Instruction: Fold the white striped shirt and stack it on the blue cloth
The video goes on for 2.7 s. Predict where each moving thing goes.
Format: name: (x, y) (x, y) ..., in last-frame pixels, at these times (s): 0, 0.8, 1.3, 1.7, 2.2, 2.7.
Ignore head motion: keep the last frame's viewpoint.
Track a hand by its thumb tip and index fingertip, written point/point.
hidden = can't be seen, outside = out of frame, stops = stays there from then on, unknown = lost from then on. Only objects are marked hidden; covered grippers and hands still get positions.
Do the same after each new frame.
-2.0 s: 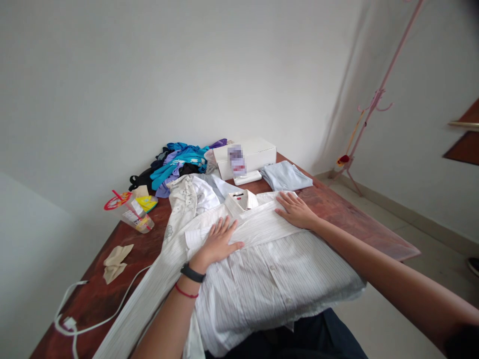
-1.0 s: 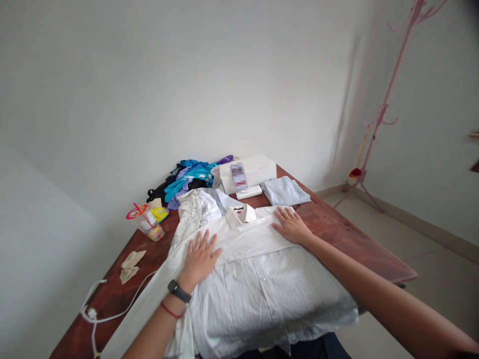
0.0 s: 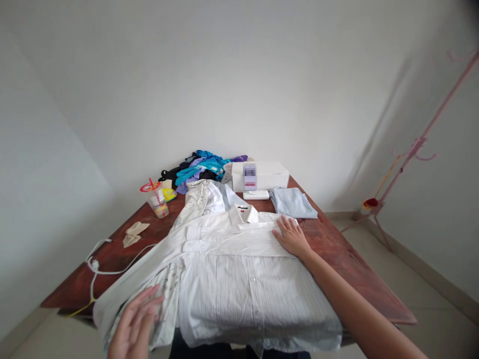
left hand: (155, 306)/(150, 292) (141, 292)/(143, 276) (130, 284)/(133, 276) (143, 258)/(134, 244) (136, 278)/(135, 260) (156, 304)/(153, 287)
right hand: (274, 231)/(277, 221) (284, 224)/(279, 225) (277, 228)/(274, 230) (276, 229)/(274, 232) stops

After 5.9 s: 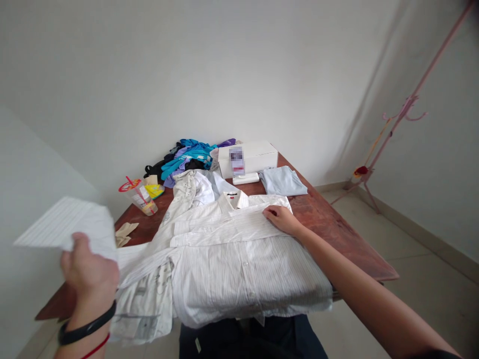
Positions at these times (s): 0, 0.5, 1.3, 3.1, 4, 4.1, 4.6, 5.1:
left hand: (77, 225)/(88, 231) (258, 232)/(260, 216) (258, 237)/(266, 238) unknown
right hand: (265, 212)/(265, 218) (261, 210)/(257, 208) (262, 210)/(261, 211) unknown

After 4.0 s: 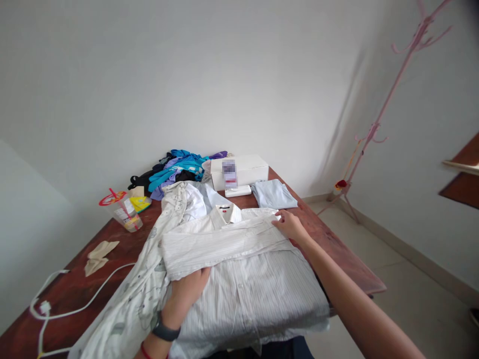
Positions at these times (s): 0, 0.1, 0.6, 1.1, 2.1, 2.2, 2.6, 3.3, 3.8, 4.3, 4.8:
left hand: (209, 260)/(207, 241) (210, 265)/(206, 251) (185, 271)/(189, 256) (210, 247)/(214, 234) (212, 263)/(214, 239) (212, 263)/(214, 239) (212, 263)/(214, 239) (212, 263)/(214, 239) (212, 264)/(214, 239) stops
right hand: (274, 221)/(275, 217) (274, 222)/(275, 216) (276, 222)/(277, 216) (262, 226)/(260, 228) (265, 223)/(265, 230) stops

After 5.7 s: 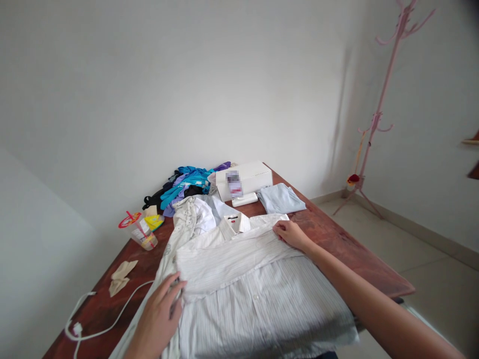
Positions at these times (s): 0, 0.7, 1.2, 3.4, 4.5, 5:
white striped shirt: (254, 282) (254, 282) (254, 282) (242, 274) (237, 280) (232, 286)
left hand: (179, 297)/(187, 284) (178, 295)/(179, 297) (179, 276)/(176, 274) (248, 241)/(249, 248) (232, 229)/(235, 231) (231, 225)/(232, 225)
right hand: (274, 228)/(277, 235) (275, 228)/(276, 234) (275, 227)/(276, 234) (238, 234)/(233, 237) (251, 277)/(248, 260) outside/(260, 358)

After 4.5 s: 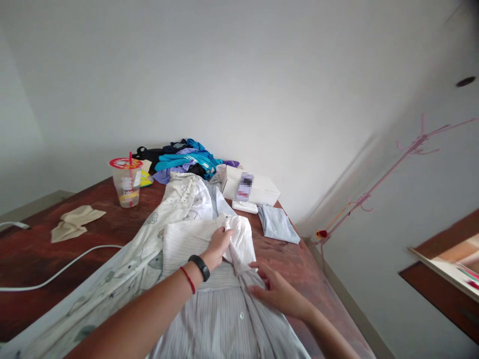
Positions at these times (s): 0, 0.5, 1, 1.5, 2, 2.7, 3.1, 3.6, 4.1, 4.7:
white striped shirt: (223, 286) (215, 291) (211, 290) (210, 290) (211, 292) (212, 291) (217, 294) (255, 295) (260, 296) (243, 265)
left hand: (236, 230)/(235, 232) (233, 225)/(231, 225) (228, 224)/(230, 217) (223, 228)/(222, 211) (250, 256)/(261, 239) (244, 252)/(244, 234) (242, 252)/(242, 235) (237, 230)/(226, 216) (233, 223)/(228, 210) (200, 218)/(198, 202)
right hand: (249, 290)/(245, 270) outside outside (258, 317)/(254, 305) unknown

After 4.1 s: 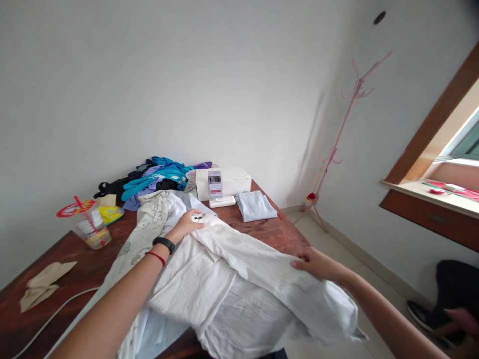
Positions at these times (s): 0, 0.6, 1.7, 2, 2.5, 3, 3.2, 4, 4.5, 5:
white striped shirt: (243, 279) (227, 258) (229, 260) (230, 261) (230, 261) (230, 261) (230, 261) (230, 257) (231, 264) (230, 259)
left hand: (205, 225)/(201, 215) (171, 233)/(166, 219) (205, 251)/(211, 237) (206, 251)/(206, 236) (203, 235)/(199, 221) (204, 235)/(197, 222) (202, 235)/(197, 223) (155, 304)/(176, 285) (152, 289)/(156, 281) (180, 230)/(181, 233)
right hand: (289, 264)/(297, 271) (263, 235)/(259, 223) (290, 236)/(293, 239) (286, 240)/(289, 246) (257, 239)/(256, 227) (262, 239)/(262, 227) (264, 278)/(256, 251) (319, 303)/(296, 281) (330, 271)/(327, 273) (294, 238)/(299, 247)

